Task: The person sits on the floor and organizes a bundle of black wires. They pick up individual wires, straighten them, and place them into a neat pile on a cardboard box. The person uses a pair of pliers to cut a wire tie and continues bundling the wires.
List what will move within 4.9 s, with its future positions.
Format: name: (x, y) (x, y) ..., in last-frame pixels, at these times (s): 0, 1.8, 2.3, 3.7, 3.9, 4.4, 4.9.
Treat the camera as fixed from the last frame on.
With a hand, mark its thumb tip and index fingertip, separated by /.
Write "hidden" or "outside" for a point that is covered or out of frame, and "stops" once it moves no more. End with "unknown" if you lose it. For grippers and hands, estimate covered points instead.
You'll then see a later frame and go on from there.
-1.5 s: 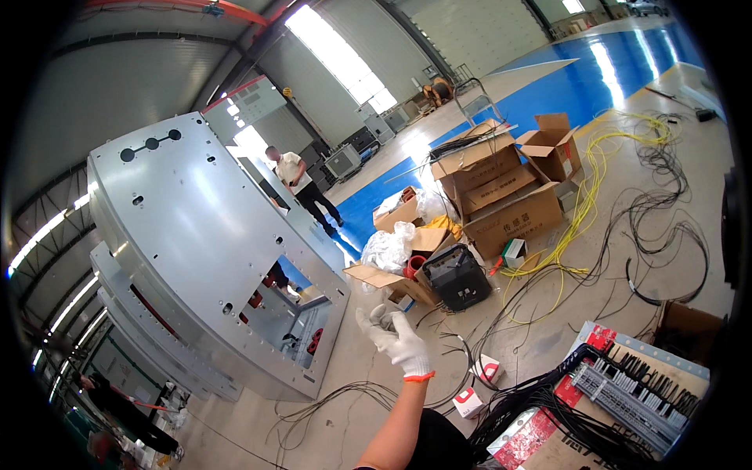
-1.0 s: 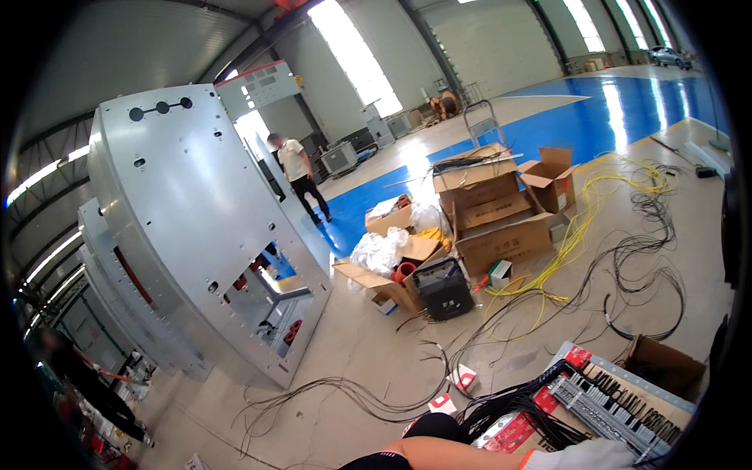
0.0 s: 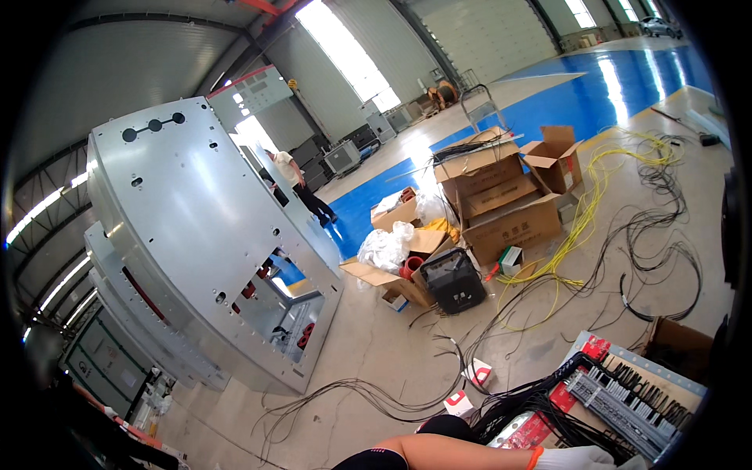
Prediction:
thin branch of black harness wires: hidden hidden (549, 442) (536, 461) (542, 464) (539, 440) (557, 408)
left hand: outside (586, 462)/(583, 445) (523, 421)/(523, 429) (527, 446)/(530, 442) (528, 450)/(531, 446) (527, 442)/(531, 434) (529, 397)/(530, 389)

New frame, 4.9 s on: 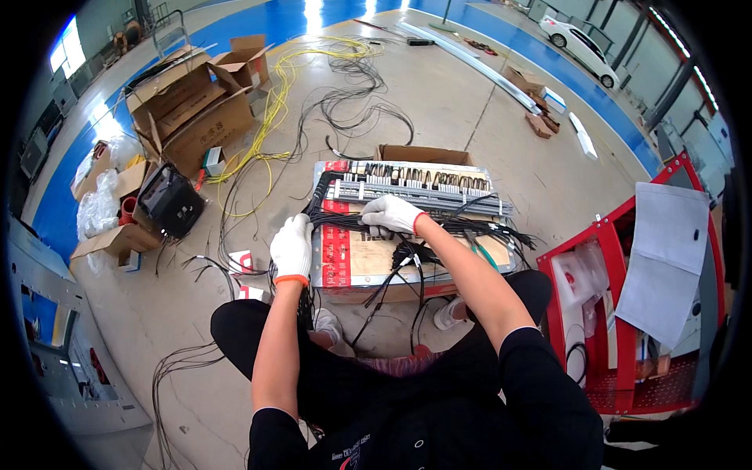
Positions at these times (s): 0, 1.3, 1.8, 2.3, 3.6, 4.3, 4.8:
long loose black wires with white sleeves: (452, 215) (452, 215) (452, 215) (452, 215) (452, 215) (467, 248) (415, 310)
thin branch of black harness wires: (341, 220) (316, 225) (332, 240) (303, 276) (372, 253) stops
left hand: (310, 225)/(306, 220) (314, 230)/(311, 231) (326, 268)/(333, 259) (274, 428)/(278, 418) (328, 232)/(309, 199) (450, 271)/(458, 281) (380, 350)/(387, 340)
right hand: (365, 220)/(364, 224) (335, 247)/(325, 218) (358, 229)/(360, 224) (338, 239)/(346, 236) (444, 243)/(439, 247) (465, 251)/(458, 259) (406, 314)/(388, 316)

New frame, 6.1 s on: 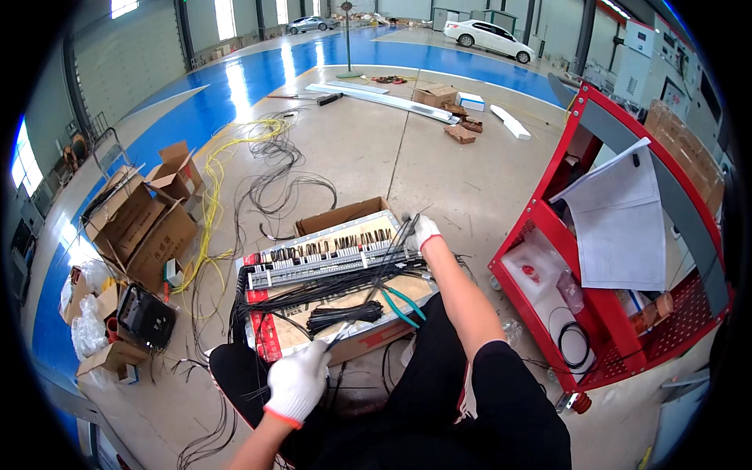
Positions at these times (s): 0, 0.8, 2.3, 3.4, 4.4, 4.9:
long loose black wires with white sleeves: (358, 313) (339, 302) (272, 406) (264, 402) (257, 398) (296, 394)
left hand: (327, 358)/(321, 350) (161, 385)/(159, 370) (278, 429)/(276, 425) (268, 423)/(276, 421) (227, 454)/(230, 448) (294, 416)/(306, 416)
right hand: (408, 208)/(403, 214) (504, 216)/(501, 214) (315, 355)/(310, 355) (287, 388)/(283, 388) (266, 349)/(259, 368) (291, 408)/(284, 408)

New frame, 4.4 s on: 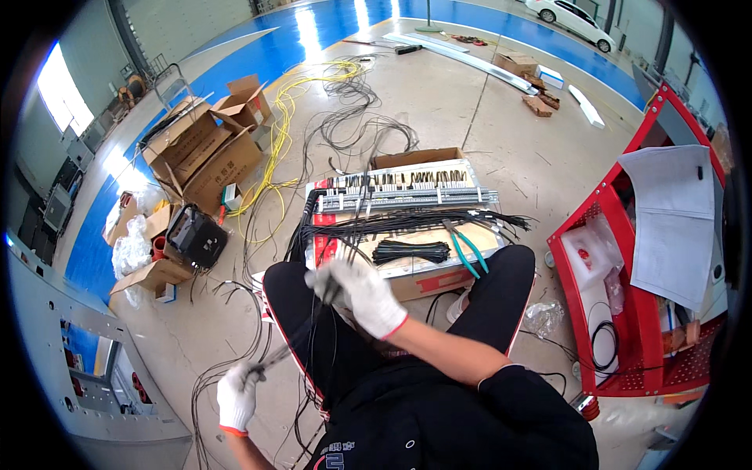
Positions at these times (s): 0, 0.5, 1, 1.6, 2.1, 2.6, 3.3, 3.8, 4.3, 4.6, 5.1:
long loose black wires with white sleeves: (308, 320) (347, 322) (358, 334) (329, 324) (347, 316) (347, 306) (331, 313) (332, 328) (332, 338) (354, 332) (375, 327)
left hand: (258, 378)/(263, 371) (340, 345)/(351, 347) (342, 353)/(349, 349) (314, 359)/(320, 360) (343, 359)/(356, 365) (306, 407)/(314, 407) (328, 343)/(332, 332) (324, 345)/(337, 354) (323, 366)/(335, 374) (343, 356)/(354, 363) (370, 350)/(380, 357)
right hand: (335, 265)/(322, 285) (339, 335)/(331, 335) (381, 283)/(377, 289) (396, 225)/(374, 228) (347, 312)/(336, 328) (390, 206)/(379, 209) (322, 328)/(319, 337) (377, 232)/(369, 232) (436, 125)/(430, 128) (451, 198)/(455, 192) (368, 339)/(353, 342)

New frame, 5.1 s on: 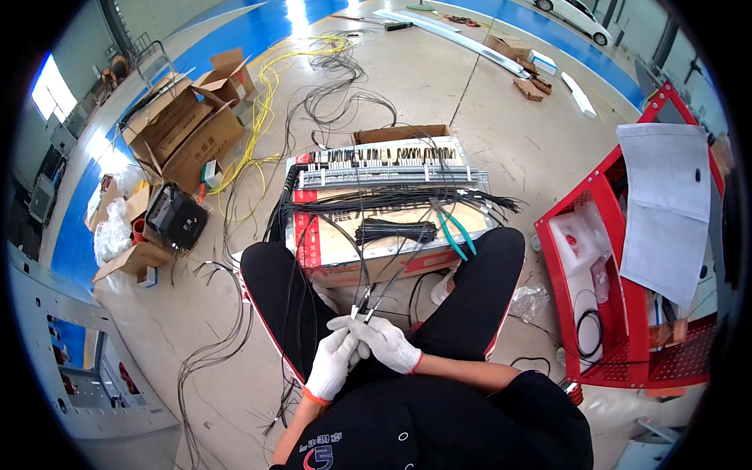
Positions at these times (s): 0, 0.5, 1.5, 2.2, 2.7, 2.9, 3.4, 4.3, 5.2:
long loose black wires with white sleeves: (361, 310) (352, 292) (345, 294) (340, 307) (311, 317) (339, 321) (346, 291) (345, 295) (333, 302)
left hand: (355, 335)/(365, 343) (339, 332)/(350, 334) (342, 333)/(335, 335) (319, 347)/(328, 360) (308, 358)/(319, 369) (335, 350)/(346, 360) (321, 372)/(330, 383) (295, 365)/(293, 340) (322, 326)/(337, 334)
right hand: (353, 324)/(337, 327) (347, 293)/(327, 305) (355, 310)/(346, 311) (404, 232)/(388, 239) (372, 271)/(366, 271) (330, 341)/(316, 344) (371, 201)/(361, 212) (336, 296)/(328, 316) (338, 313)/(331, 321)

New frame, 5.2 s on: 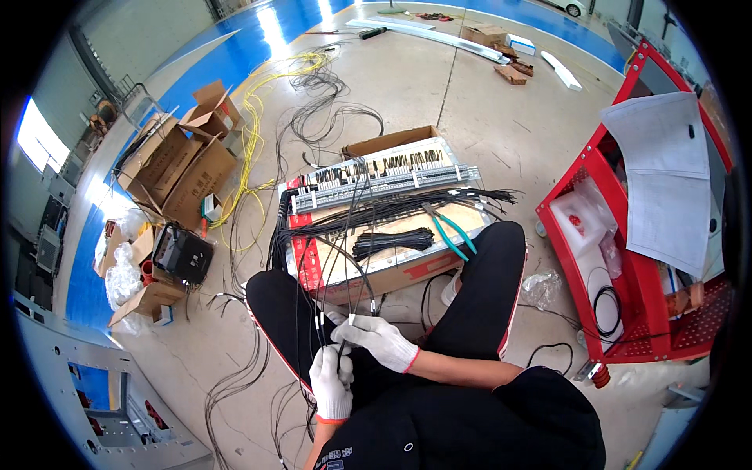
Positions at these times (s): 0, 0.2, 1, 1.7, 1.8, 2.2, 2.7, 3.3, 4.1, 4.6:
long loose black wires with white sleeves: (337, 321) (335, 321) (345, 316) (347, 319) (346, 316) (357, 309) (366, 325) (343, 303) (357, 294) (363, 300)
left hand: (330, 346)/(346, 351) (328, 358)/(342, 368) (344, 363)/(355, 372) (324, 411)/(332, 400) (329, 379)/(340, 370) (355, 352)/(365, 357) (340, 378)/(348, 363) (349, 310)/(363, 319) (364, 314)/(383, 328) (367, 323)/(380, 345)
right hand: (343, 331)/(338, 340) (364, 277)/(353, 289) (342, 315)/(330, 333) (351, 265)/(343, 283) (344, 292)/(337, 311) (352, 269)/(342, 284) (356, 272)/(352, 299) (363, 292)/(355, 285) (361, 295)/(344, 264) (363, 299)/(350, 274)

